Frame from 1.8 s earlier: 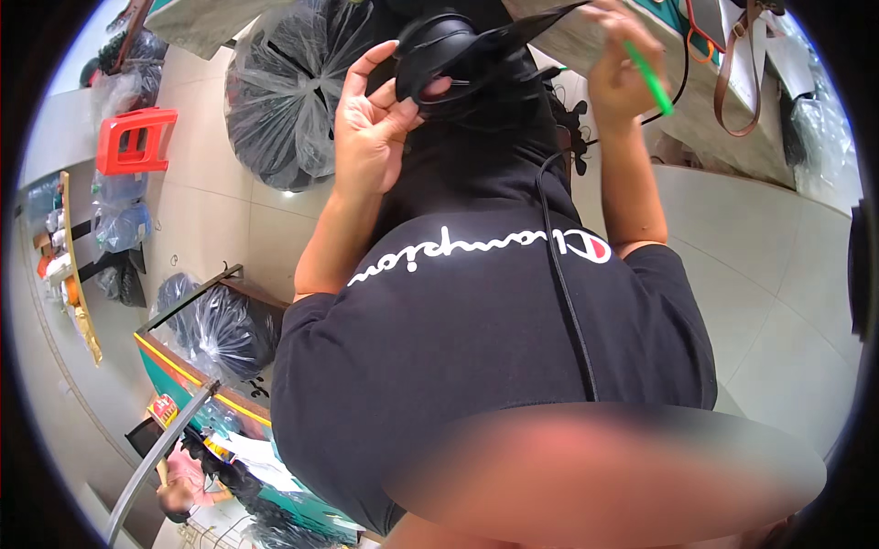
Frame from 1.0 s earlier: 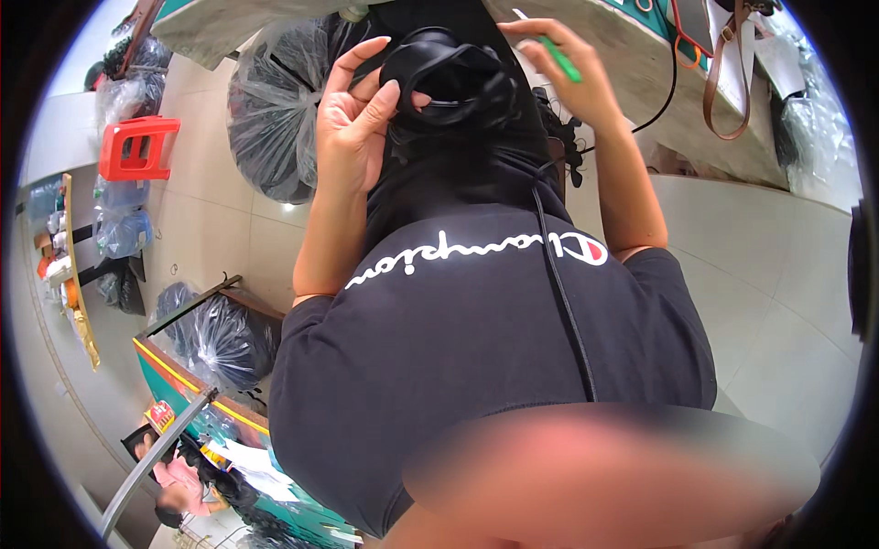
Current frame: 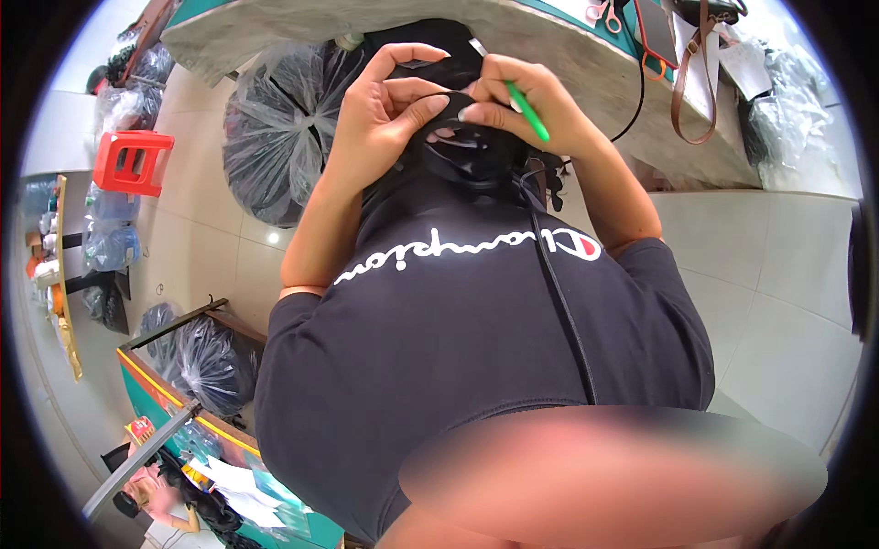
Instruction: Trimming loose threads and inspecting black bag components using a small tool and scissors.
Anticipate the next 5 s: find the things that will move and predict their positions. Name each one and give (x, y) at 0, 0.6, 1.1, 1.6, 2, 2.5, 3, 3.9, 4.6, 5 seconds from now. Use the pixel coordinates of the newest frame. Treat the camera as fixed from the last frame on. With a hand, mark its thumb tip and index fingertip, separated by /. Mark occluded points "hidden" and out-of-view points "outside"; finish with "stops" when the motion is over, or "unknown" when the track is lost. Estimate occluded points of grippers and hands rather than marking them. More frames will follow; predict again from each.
black leather bag component: (464, 135) (468, 136) (464, 126) (434, 127) (433, 126) (467, 140) (481, 149) (480, 159) (485, 170) (487, 180)
small green-handled tool: (521, 103) (550, 124) (557, 144) (508, 139) (502, 123) (534, 99) (600, 76) (578, 124) (555, 155) (558, 161)
pink-handled scissors: (604, 12) (604, 12) (604, 12) (604, 12) (604, 12) (604, 12) (604, 12) (559, 114) (529, 138) (531, 145)
left hand: (444, 100)/(441, 59) (458, 125)/(469, 135) (454, 104)/(454, 93) (429, 100)/(430, 88) (432, 104)/(427, 91) (459, 119)/(441, 91) (479, 135)/(464, 120) (459, 134)/(452, 117) (478, 155)/(465, 131) (484, 167)/(471, 145)
right hand: (471, 113)/(513, 101) (487, 103)/(530, 106) (519, 103)/(528, 82) (459, 117)/(470, 107) (458, 110)/(466, 107) (474, 87)/(509, 90) (560, 31)/(544, 35) (552, 120)/(547, 99) (550, 161)/(531, 136) (554, 166)/(532, 144)

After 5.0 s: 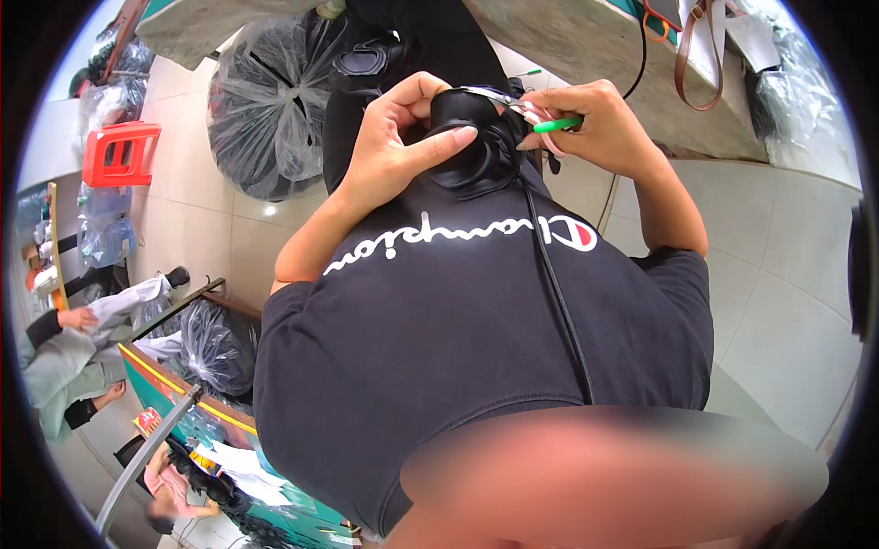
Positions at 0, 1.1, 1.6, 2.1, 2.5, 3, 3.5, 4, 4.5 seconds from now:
black leather bag component: (474, 147) (480, 143) (477, 141) (459, 140) (472, 135) (467, 119) (469, 125) stops
small green-handled tool: (554, 125) (556, 127) (531, 66) (549, 63) (563, 64) (551, 108) (548, 112) (556, 107) (550, 112)
pink-handled scissors: (522, 108) (525, 116) (522, 68) (531, 64) (545, 66) (523, 90) (520, 96) (527, 92) (522, 99)
left hand: (470, 133)/(455, 110) (477, 158)/(467, 135) (475, 138)/(463, 118) (386, 44)/(402, 71) (473, 143)/(452, 115) (456, 101)/(427, 110) (463, 106)/(428, 116) (465, 111)/(426, 120) (466, 116)/(430, 122)
right hand: (549, 130)/(524, 106) (555, 136)/(523, 105) (490, 110)/(489, 72) (495, 105)/(504, 72) (507, 97)/(513, 65) (548, 109)/(527, 76) (547, 119)/(522, 86) stops

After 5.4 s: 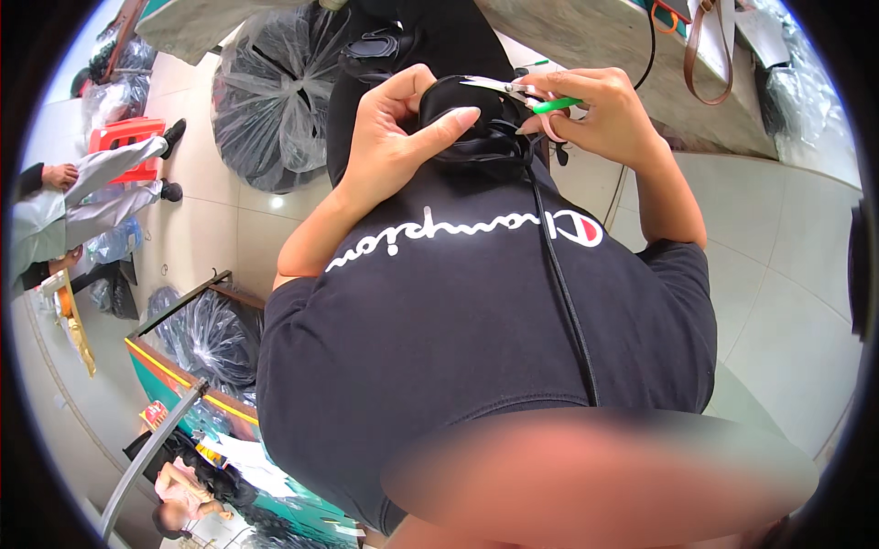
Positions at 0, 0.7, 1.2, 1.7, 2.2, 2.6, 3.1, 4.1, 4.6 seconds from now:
black leather bag component: (474, 126) (471, 127) (473, 130) (475, 134) (467, 133) (465, 118) (446, 128) (448, 64) (415, 71)
small green-handled tool: (554, 104) (561, 104) (553, 106) (560, 109) (530, 63) (557, 42) (547, 17) outside outside
pink-handled scissors: (525, 93) (531, 93) (521, 97) (523, 97) (517, 60) (547, 43) (565, 7) outside outside
left hand: (473, 114)/(429, 122) (470, 112)/(430, 119) (476, 124)/(437, 127) (479, 132)/(438, 132) (466, 113)/(446, 119) (396, 50)/(411, 86) (407, 132)/(426, 107) (398, 125)/(408, 97) (369, 60)/(389, 54)
right hand: (556, 110)/(524, 82) (561, 112)/(530, 85) (555, 117)/(518, 87) (559, 113)/(523, 85) (482, 95)/(485, 63) (495, 80)/(502, 46) outside (513, 1)/outside outside

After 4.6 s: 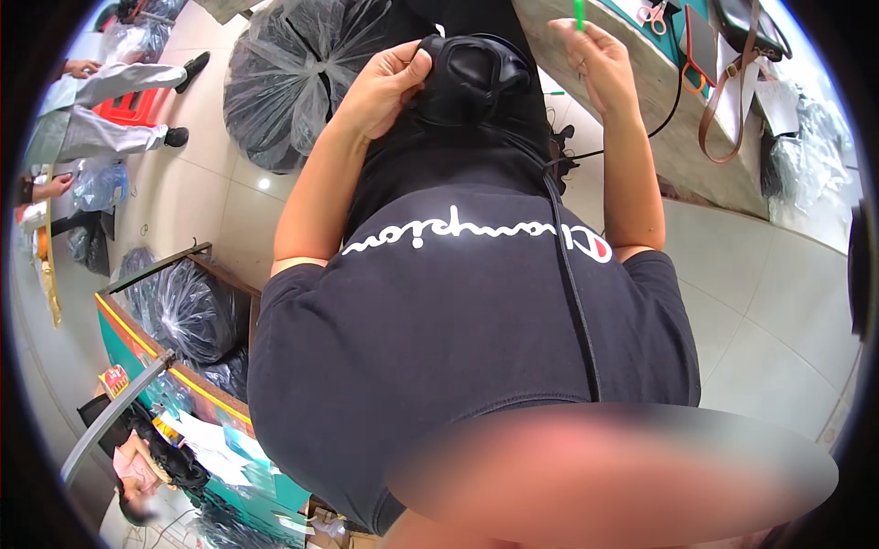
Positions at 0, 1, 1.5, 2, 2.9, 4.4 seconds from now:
black leather bag component: (472, 78) (477, 63) (483, 71) (435, 50) (484, 73) (467, 65)
small green-handled tool: (580, 12) (559, 69) (643, 67) (741, 87) (607, 82) (684, 128)
left hand: (433, 56)/(451, 56) (448, 59)/(470, 46) (448, 46)/(465, 42) (351, 33)/(353, 16) (382, 50)/(445, 47) (418, 36)/(462, 38)
right hand: (567, 27)/(555, 26) (506, 60)/(503, 58) (616, 36)/(605, 28) (715, 76)/(712, 68) (565, 33)/(585, 59) (668, 92)/(669, 86)

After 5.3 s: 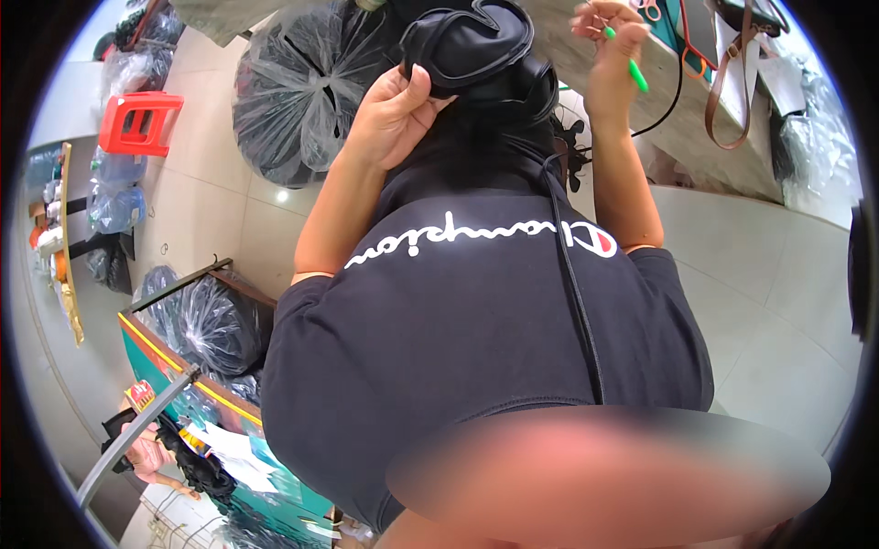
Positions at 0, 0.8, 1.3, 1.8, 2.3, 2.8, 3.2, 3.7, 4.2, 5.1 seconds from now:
black leather bag component: (474, 58) (481, 91) (450, 62) (452, 54) (455, 55) (479, 80) (466, 72) (465, 73) (460, 76) (477, 74)
small green-handled tool: (630, 65) (525, 100) (760, 93) (560, 86) (523, 135) (638, 63) (563, 83) (538, 105) (525, 123) (574, 53)
left hand: (414, 65)/(451, 55) (448, 68)/(465, 49) (386, 51)/(383, 23) (454, 101)/(381, 19) (453, 100)/(385, 22) (447, 105)/(407, 31) (441, 101)/(387, 25) (443, 104)/(400, 25) (474, 101)/(406, 32) (434, 65)/(439, 48)
right hand: (595, 17)/(594, 15) (498, 58)/(495, 50) (733, 58)/(724, 53) (500, 91)/(498, 81) (478, 110)/(480, 95) (565, 35)/(561, 22) (510, 88)/(507, 80) (499, 102)/(503, 97) (493, 100)/(489, 93) (545, 55)/(526, 60)

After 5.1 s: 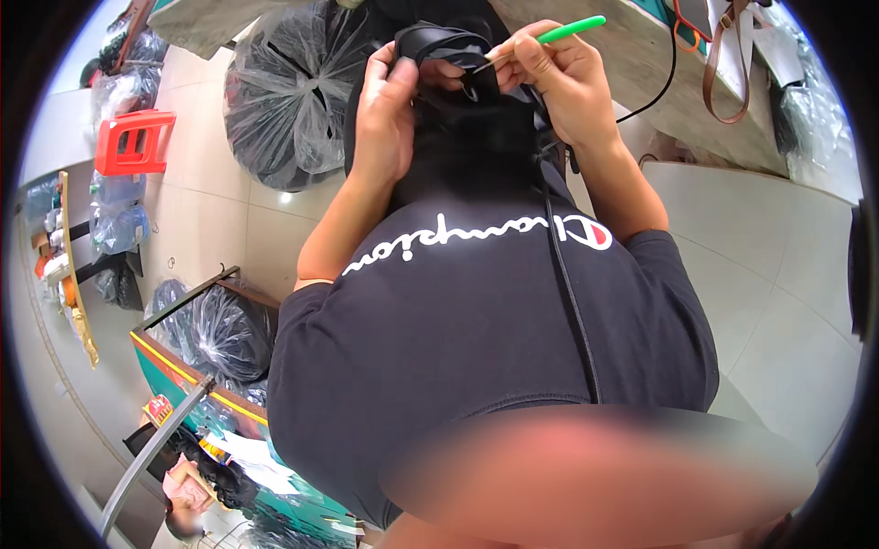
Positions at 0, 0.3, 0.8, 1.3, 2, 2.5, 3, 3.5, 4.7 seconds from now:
black leather bag component: (456, 66) (477, 95) (460, 74) (450, 64) (473, 76) (430, 106) (462, 77) (501, 53) (462, 70)
small green-handled tool: (556, 34) (564, 23) (613, 20) (509, 82) (550, 73) (497, 84) (528, 63) (573, 35) (546, 68)
left hand: (410, 61)/(416, 42) (409, 61)/(426, 69) (403, 61)/(406, 83) (403, 61)/(410, 80) (470, 98)/(483, 82) (415, 60)/(445, 53) (458, 53)/(471, 49) (519, 102)/(521, 90) (452, 58)/(461, 57)
right hand: (525, 40)/(507, 46) (556, 39)/(533, 48) (572, 15)/(552, 18) (454, 69)/(477, 45) (499, 41)/(496, 36) (439, 54)/(466, 43) (492, 58)/(509, 54) (534, 5)/outside (491, 61)/(524, 54)

